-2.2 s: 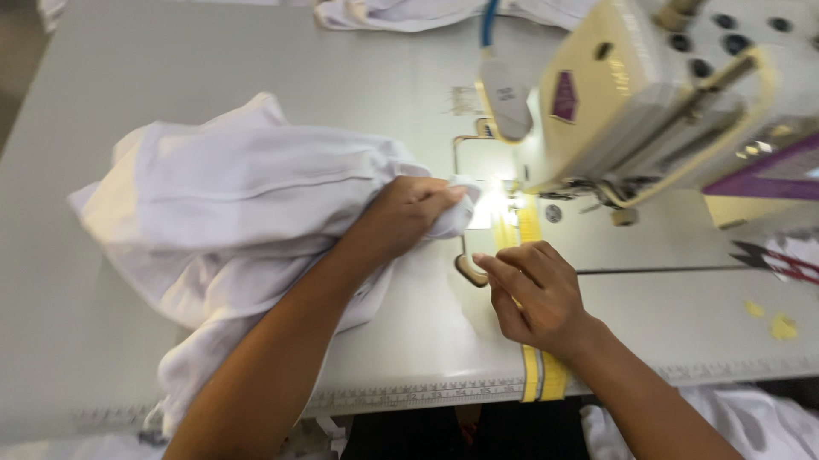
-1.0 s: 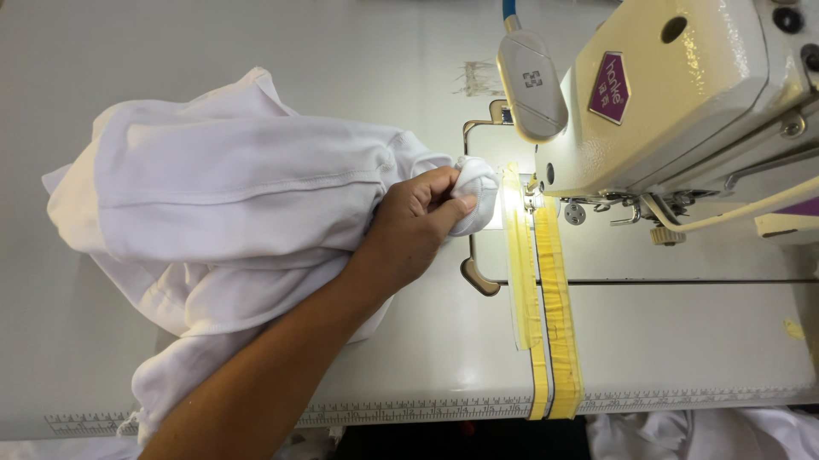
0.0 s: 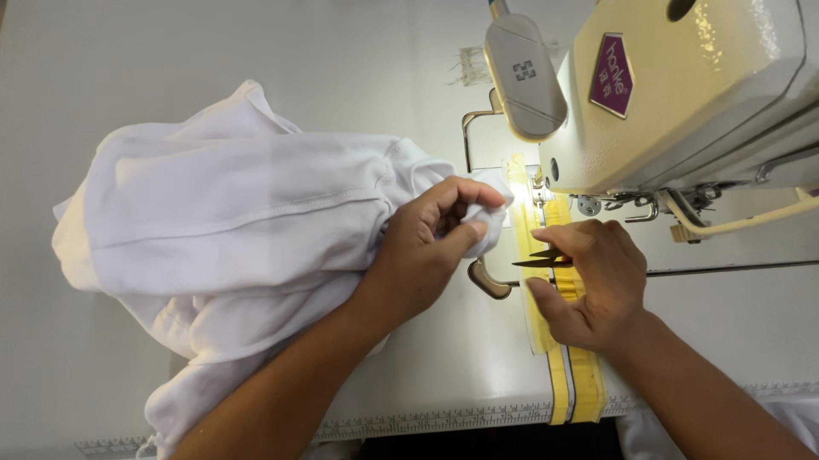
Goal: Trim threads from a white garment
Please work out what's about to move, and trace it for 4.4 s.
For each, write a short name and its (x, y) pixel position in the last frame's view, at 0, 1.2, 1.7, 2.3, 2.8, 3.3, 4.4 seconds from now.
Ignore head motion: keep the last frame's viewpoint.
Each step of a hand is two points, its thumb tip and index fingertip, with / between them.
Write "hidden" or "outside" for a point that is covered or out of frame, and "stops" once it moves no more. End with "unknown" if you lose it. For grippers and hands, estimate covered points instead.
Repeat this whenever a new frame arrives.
white garment: (250, 236) (270, 234) (263, 235) stops
red and black thread snips: (555, 259) (552, 249) (540, 248) (546, 243) (545, 243) (541, 243) (538, 246)
left hand: (486, 223)/(505, 196) (494, 241)/(511, 226) (490, 240)/(512, 223) (489, 239)/(505, 211) (491, 243)/(510, 215) (488, 242)/(510, 215) (484, 240)/(514, 215)
right hand: (533, 272)/(534, 234) (519, 250)/(542, 246) (514, 249)/(529, 238) (523, 244)/(535, 236) (522, 243)/(535, 235) (520, 244)/(535, 237) (515, 242)/(522, 240)

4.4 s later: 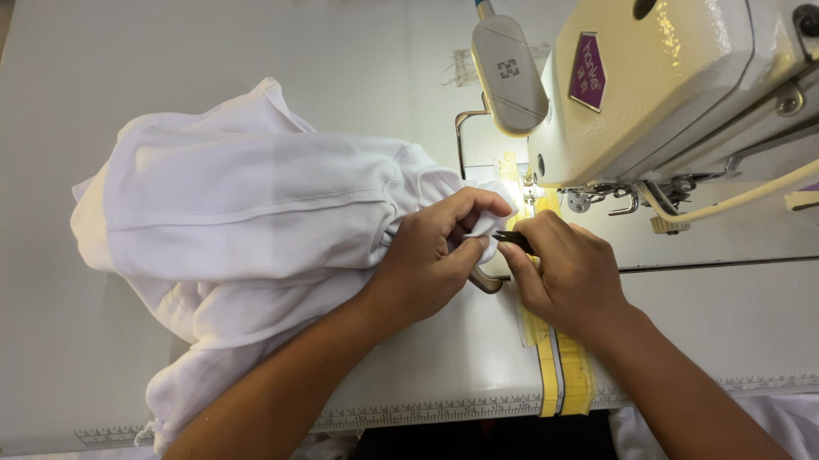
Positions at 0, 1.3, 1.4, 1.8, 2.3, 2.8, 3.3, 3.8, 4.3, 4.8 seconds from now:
left hand: (477, 238)/(506, 213) (483, 232)/(495, 196) stops

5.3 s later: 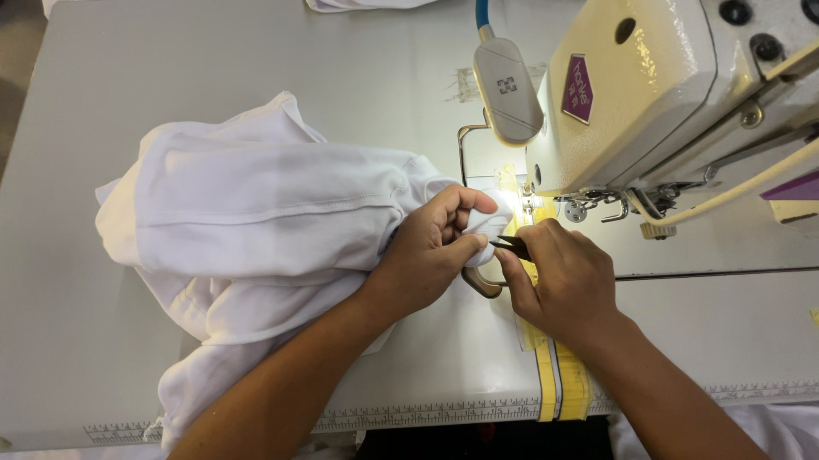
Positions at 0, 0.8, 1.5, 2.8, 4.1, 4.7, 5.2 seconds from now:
red and black thread snips: (523, 248) (538, 252) (539, 254) (537, 246) (543, 247) (533, 256) (543, 248)
left hand: (480, 238)/(493, 212) (499, 248)/(521, 220) (490, 242)/(508, 231) (485, 242)/(506, 221) stops
right hand: (502, 252)/(517, 244) (507, 254)/(509, 250) (510, 242)/(514, 257) (510, 247)/(523, 217) (522, 252)/(530, 225) (510, 260)/(518, 233) (519, 250)/(531, 225)

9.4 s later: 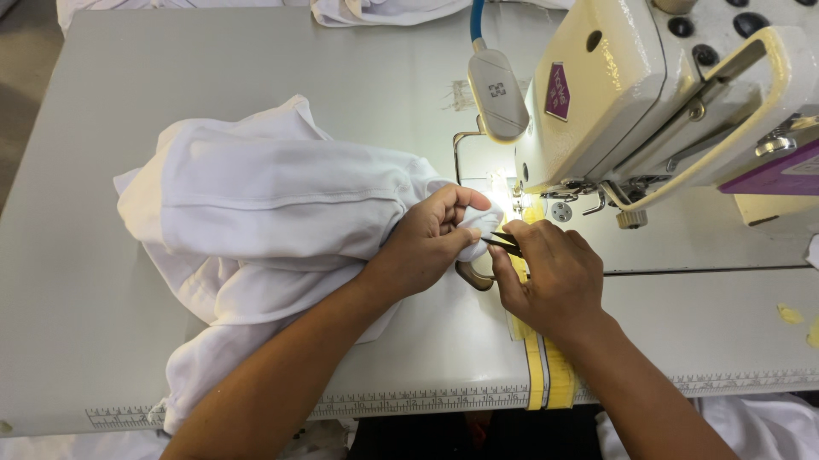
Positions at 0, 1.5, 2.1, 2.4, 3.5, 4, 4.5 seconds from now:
white garment: (285, 230) (287, 226) (304, 337) (272, 381) (269, 243) (289, 217) (294, 216)
red and black thread snips: (516, 245) (519, 243) (579, 257) (590, 265) (488, 265) (511, 238) (515, 229)
left hand: (476, 232)/(487, 207) (476, 234)/(490, 210) (452, 282)/(495, 268) (452, 315)/(501, 300) (446, 192)/(461, 159) (483, 212)/(499, 178) (480, 212)/(494, 188)
right hand: (497, 247)/(506, 226) (493, 248)/(502, 227) (504, 253)/(498, 251) (519, 265)/(507, 263) (469, 258)/(469, 230) (491, 242)/(495, 215) (494, 230)/(503, 208)

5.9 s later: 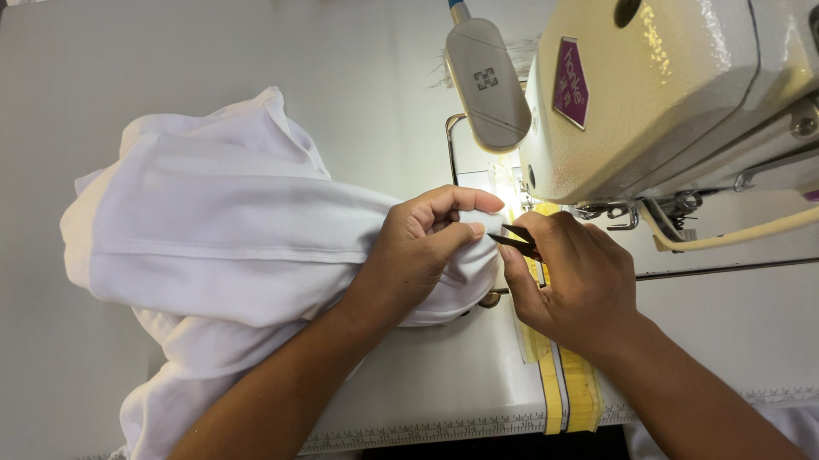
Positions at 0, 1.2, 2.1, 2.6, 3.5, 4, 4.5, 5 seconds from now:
white garment: (253, 263) (254, 267) (251, 265) (232, 269) (223, 266) stops
red and black thread snips: (530, 244) (529, 245) (521, 236) (547, 251) (571, 257) (574, 270) (559, 264) (521, 324)
left hand: (481, 239)/(502, 210) (484, 238)/(506, 211) (488, 237)/(510, 210) (483, 243)/(507, 227) (457, 250)/(496, 227) (457, 284)/(474, 272) (461, 236)/(457, 270) (437, 229)/(456, 215)
right hand: (510, 244)/(517, 220) (511, 244)/(522, 225) (510, 241)/(510, 230) (506, 241)/(508, 259) (523, 243)/(506, 251) (540, 240)/(526, 254) (522, 239)/(512, 248) (489, 282)/(500, 300)

